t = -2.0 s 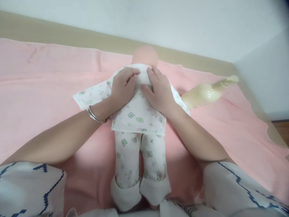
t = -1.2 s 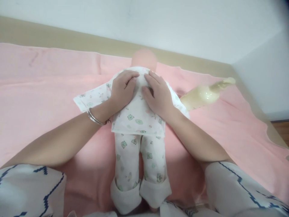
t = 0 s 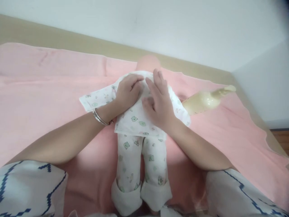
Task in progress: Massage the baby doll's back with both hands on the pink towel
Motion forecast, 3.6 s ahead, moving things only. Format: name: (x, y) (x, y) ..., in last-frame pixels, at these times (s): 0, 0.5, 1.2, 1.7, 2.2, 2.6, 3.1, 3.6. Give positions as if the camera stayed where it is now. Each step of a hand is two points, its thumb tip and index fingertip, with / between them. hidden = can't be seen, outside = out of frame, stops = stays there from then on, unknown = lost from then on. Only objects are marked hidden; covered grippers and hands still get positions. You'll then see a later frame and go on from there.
left hand: (137, 83)/(144, 82) (137, 83)/(144, 81) (137, 82)/(144, 82) (137, 82)/(144, 81) (156, 82)/(166, 82) (193, 59)/(213, 66) (212, 58)/(216, 71) (190, 59)/(211, 73)
right hand: (146, 99)/(142, 80) (146, 98)/(146, 78) (143, 102)/(139, 84) (145, 97)/(142, 84) (165, 91)/(157, 68) (275, 45)/(280, 14) (231, 61)/(220, 49) (207, 68)/(201, 58)

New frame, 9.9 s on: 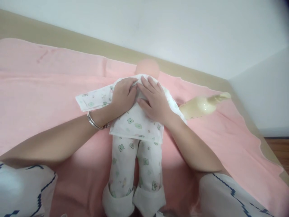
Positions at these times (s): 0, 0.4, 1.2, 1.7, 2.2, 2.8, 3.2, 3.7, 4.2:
left hand: (134, 86)/(138, 85) (133, 86)/(138, 83) (133, 87)/(138, 82) (132, 85)/(138, 81) (134, 86)/(139, 82) (134, 85)/(139, 82) (134, 85)/(139, 84) (143, 96)/(142, 85) (143, 93)/(140, 80)
right hand: (140, 99)/(136, 84) (132, 112)/(135, 93) (146, 93)/(146, 80) (134, 109)/(134, 92) (145, 94)/(145, 79) (132, 114)/(135, 95) (141, 98)/(138, 84) (148, 92)/(150, 79) (147, 98)/(151, 86)

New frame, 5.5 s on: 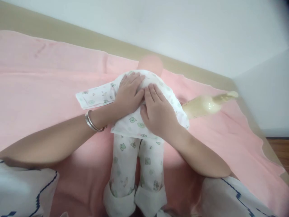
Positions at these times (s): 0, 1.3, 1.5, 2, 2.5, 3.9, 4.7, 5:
left hand: (142, 88)/(146, 78) (143, 99)/(154, 86) (138, 87)/(144, 79) (138, 86)/(141, 78) (143, 99)/(150, 82) (148, 98)/(152, 82) (143, 94)/(148, 83) (143, 97)/(149, 83)
right hand: (143, 103)/(144, 88) (150, 92)/(148, 79) (147, 96)/(147, 82) (144, 99)/(141, 83) (151, 90)/(149, 78) (151, 90)/(148, 77) (150, 92)/(150, 78) (152, 90)/(152, 78)

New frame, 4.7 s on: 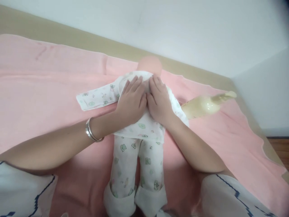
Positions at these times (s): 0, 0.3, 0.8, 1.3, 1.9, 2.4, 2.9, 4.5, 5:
left hand: (143, 94)/(148, 83) (143, 98)/(148, 84) (137, 89)/(144, 80) stops
right hand: (150, 93)/(149, 79) (151, 91)/(151, 79) (138, 106)/(139, 88) (146, 92)/(147, 78) (148, 94)/(151, 77) (148, 95)/(149, 74) (144, 99)/(148, 72) (103, 128)/(90, 118) (107, 127)/(98, 113)

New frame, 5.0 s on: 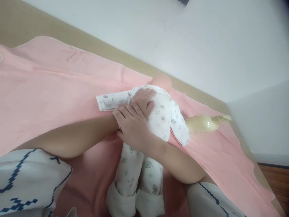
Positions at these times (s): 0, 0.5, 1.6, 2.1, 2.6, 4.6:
right hand: (120, 128)/(115, 114) (125, 124)/(120, 111) (111, 147)/(100, 137) unknown

